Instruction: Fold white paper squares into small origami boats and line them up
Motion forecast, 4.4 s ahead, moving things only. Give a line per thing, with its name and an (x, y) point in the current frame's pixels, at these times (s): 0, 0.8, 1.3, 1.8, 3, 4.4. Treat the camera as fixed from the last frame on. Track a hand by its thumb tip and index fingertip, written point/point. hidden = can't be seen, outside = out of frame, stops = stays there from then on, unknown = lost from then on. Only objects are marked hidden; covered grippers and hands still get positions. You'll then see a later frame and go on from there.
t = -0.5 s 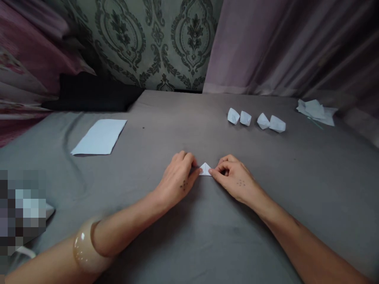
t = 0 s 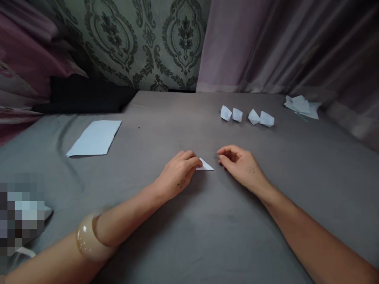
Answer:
white folded origami paper boat: (205, 165) (196, 165) (197, 165) (199, 164) (204, 164) (214, 169)
left hand: (197, 164)/(203, 168) (184, 168)/(188, 170) (190, 166)/(187, 167) (193, 170)/(202, 170) (208, 166)/(203, 166) (214, 167)/(210, 173)
right hand: (218, 156)/(216, 155) (207, 174)/(193, 166) (202, 171)/(194, 167) (201, 165)/(199, 167) (208, 167)/(210, 166) (215, 152)/(211, 158)

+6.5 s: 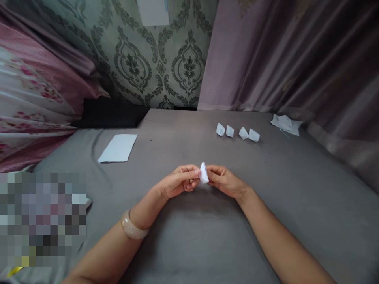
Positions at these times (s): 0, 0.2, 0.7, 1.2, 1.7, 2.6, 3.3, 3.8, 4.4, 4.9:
white folded origami paper boat: (204, 174) (203, 173) (201, 171) (199, 170) (197, 174) (196, 169) (200, 173) (199, 173) stops
left hand: (201, 172)/(198, 178) (202, 176)/(201, 180) (201, 171)/(199, 171) (202, 168)/(200, 165) (199, 165)/(197, 170) (198, 165)/(193, 165) (199, 169)/(200, 169) (202, 172)/(201, 169) (199, 174)/(203, 172) (199, 174)/(203, 173)
right hand: (207, 173)/(201, 177) (207, 174)/(203, 178) (202, 170)/(203, 172) (200, 170)/(203, 165) (198, 170)/(198, 176) (198, 171)/(199, 172) (202, 169)/(198, 170) (203, 171)/(198, 168) stops

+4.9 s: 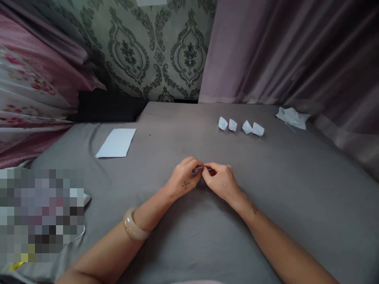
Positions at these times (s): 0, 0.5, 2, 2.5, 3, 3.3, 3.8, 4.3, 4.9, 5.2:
white folded origami paper boat: (198, 169) (199, 169) (198, 167) (200, 168) (202, 165) (202, 161) (201, 160) (200, 163) stops
left hand: (200, 170)/(204, 169) (200, 171)/(203, 170) (197, 168)/(199, 167) (195, 166)/(196, 166) (193, 168)/(199, 167) (192, 163)/(194, 163) (193, 167)/(196, 166) (193, 166)/(198, 166) stops
right hand: (205, 168)/(199, 166) (205, 169)/(199, 168) (203, 169)/(198, 170) (205, 167)/(200, 167) (208, 164)/(203, 163) (214, 161)/(209, 159) (212, 168)/(200, 161) (210, 167)/(203, 165) (207, 168)/(201, 168) (204, 169)/(202, 169)

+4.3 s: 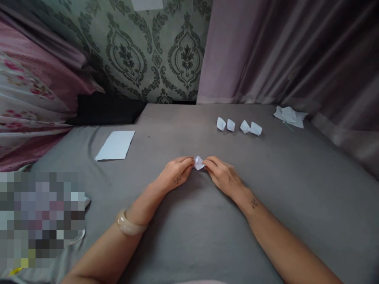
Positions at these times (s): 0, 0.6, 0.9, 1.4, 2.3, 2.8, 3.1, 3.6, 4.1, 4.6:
left hand: (192, 167)/(197, 166) (195, 169)/(199, 169) (194, 167)/(198, 169) (195, 165)/(196, 168) (197, 164)/(192, 166) (197, 164)/(193, 166) (195, 164)/(191, 159) (193, 155)/(193, 160) (196, 158)/(196, 164) (192, 155)/(192, 165)
right hand: (209, 168)/(202, 165) (206, 168)/(200, 168) (203, 169)/(201, 169) (205, 166)/(203, 168) (204, 168)/(206, 172) (203, 168)/(208, 171) (203, 170)/(205, 166) (198, 172)/(195, 175) (194, 169)/(193, 171) (192, 170)/(191, 173)

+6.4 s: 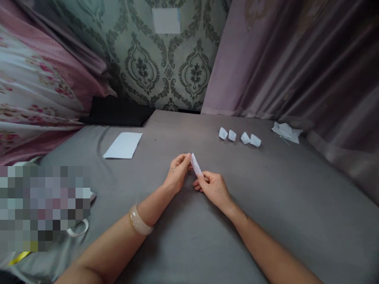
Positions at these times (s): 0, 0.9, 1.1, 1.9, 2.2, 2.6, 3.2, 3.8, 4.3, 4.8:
white folded origami paper boat: (196, 166) (200, 173) (201, 174) (202, 175) (199, 171) (201, 172) (202, 174) (201, 179) (201, 173) (202, 176)
left hand: (193, 156)/(193, 161) (202, 168)/(204, 164) (201, 171)/(204, 165) (200, 167)/(200, 167) (195, 163)/(197, 162) (196, 165)/(199, 162) (196, 170)/(200, 169) (201, 169)/(201, 170) (202, 169)/(203, 170) (203, 172)/(203, 174)
right hand: (196, 175)/(193, 181) (204, 172)/(201, 176) (203, 173)/(200, 179) (203, 173)/(200, 177) (199, 179)/(196, 175) (200, 178)/(196, 177) (208, 175)/(206, 179) (205, 177)/(200, 176) (204, 179)/(198, 172) (203, 173)/(201, 175)

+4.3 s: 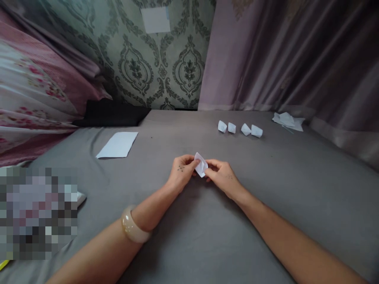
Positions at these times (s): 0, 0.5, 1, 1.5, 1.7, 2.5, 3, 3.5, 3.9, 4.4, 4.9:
white folded origami paper boat: (201, 165) (203, 168) (202, 170) (202, 169) (201, 169) (201, 168) (199, 168) (196, 165) (207, 133) (212, 124) (210, 124)
left hand: (202, 160)/(203, 162) (203, 163)/(204, 167) (199, 168)/(200, 172) (197, 169)/(197, 172) (198, 169)/(197, 173) (197, 168)/(197, 167) (197, 158)/(196, 160) (193, 155)/(194, 159) (189, 150)/(188, 152) stops
right hand: (204, 170)/(198, 164) (204, 165)/(202, 168) (204, 171)/(204, 173) (203, 172)/(204, 171) (203, 175)/(203, 171) (208, 169)/(206, 167) (205, 181)/(202, 185) (202, 180)/(201, 184) (212, 144)/(208, 145) (216, 131)/(213, 132) (213, 130)/(213, 129)

